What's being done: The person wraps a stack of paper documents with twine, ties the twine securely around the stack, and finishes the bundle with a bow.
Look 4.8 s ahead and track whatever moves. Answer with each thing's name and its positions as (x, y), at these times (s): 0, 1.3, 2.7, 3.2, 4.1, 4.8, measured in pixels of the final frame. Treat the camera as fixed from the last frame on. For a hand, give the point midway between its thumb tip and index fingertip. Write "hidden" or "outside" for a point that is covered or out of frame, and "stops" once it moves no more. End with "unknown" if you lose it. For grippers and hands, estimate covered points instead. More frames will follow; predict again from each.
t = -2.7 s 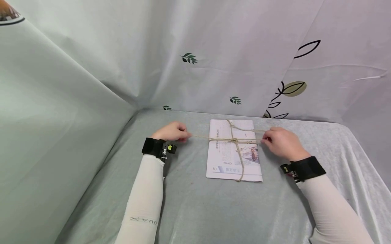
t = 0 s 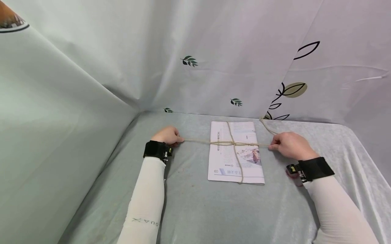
left hand: (177, 143) (207, 146) (207, 146) (212, 140) (193, 128) (192, 149)
right hand: (271, 150) (264, 135) (229, 143) (230, 141) (238, 133) (233, 136)

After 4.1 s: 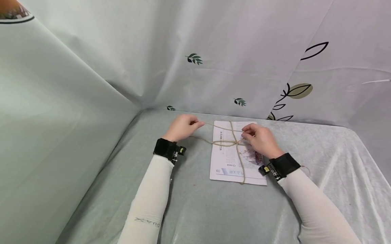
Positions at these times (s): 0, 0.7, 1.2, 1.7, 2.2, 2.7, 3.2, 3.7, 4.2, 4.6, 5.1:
left hand: (197, 128) (195, 148) (205, 153) (202, 148) (204, 150) (209, 151) (210, 155) (218, 158) (214, 154) (219, 156) (226, 164)
right hand: (242, 133) (237, 136) (235, 138) (233, 141) (231, 149) (233, 147) (238, 142) (237, 141) stops

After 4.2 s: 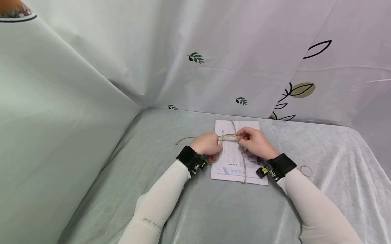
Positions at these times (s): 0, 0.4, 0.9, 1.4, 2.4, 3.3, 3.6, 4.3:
left hand: (215, 153) (220, 155) (227, 163) (227, 169) (227, 137) (225, 144) stops
right hand: (237, 139) (237, 138) (237, 138) (237, 139) (235, 139) (230, 156) (231, 153) (238, 142)

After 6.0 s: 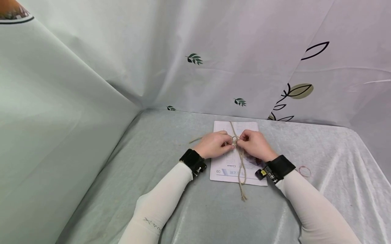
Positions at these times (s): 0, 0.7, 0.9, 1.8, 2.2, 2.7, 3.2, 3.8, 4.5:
left hand: (231, 148) (231, 148) (231, 148) (228, 150) (227, 153) stops
right hand: (239, 142) (237, 141) (238, 142) (240, 135) (243, 132) (246, 132) stops

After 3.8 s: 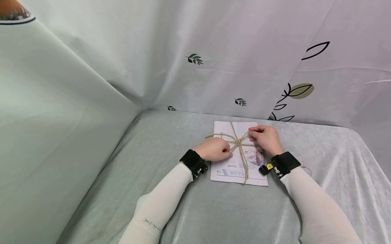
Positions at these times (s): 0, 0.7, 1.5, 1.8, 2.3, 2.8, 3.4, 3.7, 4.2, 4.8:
left hand: (226, 156) (228, 155) (230, 136) (233, 136) (224, 138) (221, 144) (217, 143) (215, 143) stops
right hand: (248, 131) (248, 130) (229, 157) (230, 162) (243, 160) (247, 161) (252, 158) (255, 158) (256, 157) (258, 157)

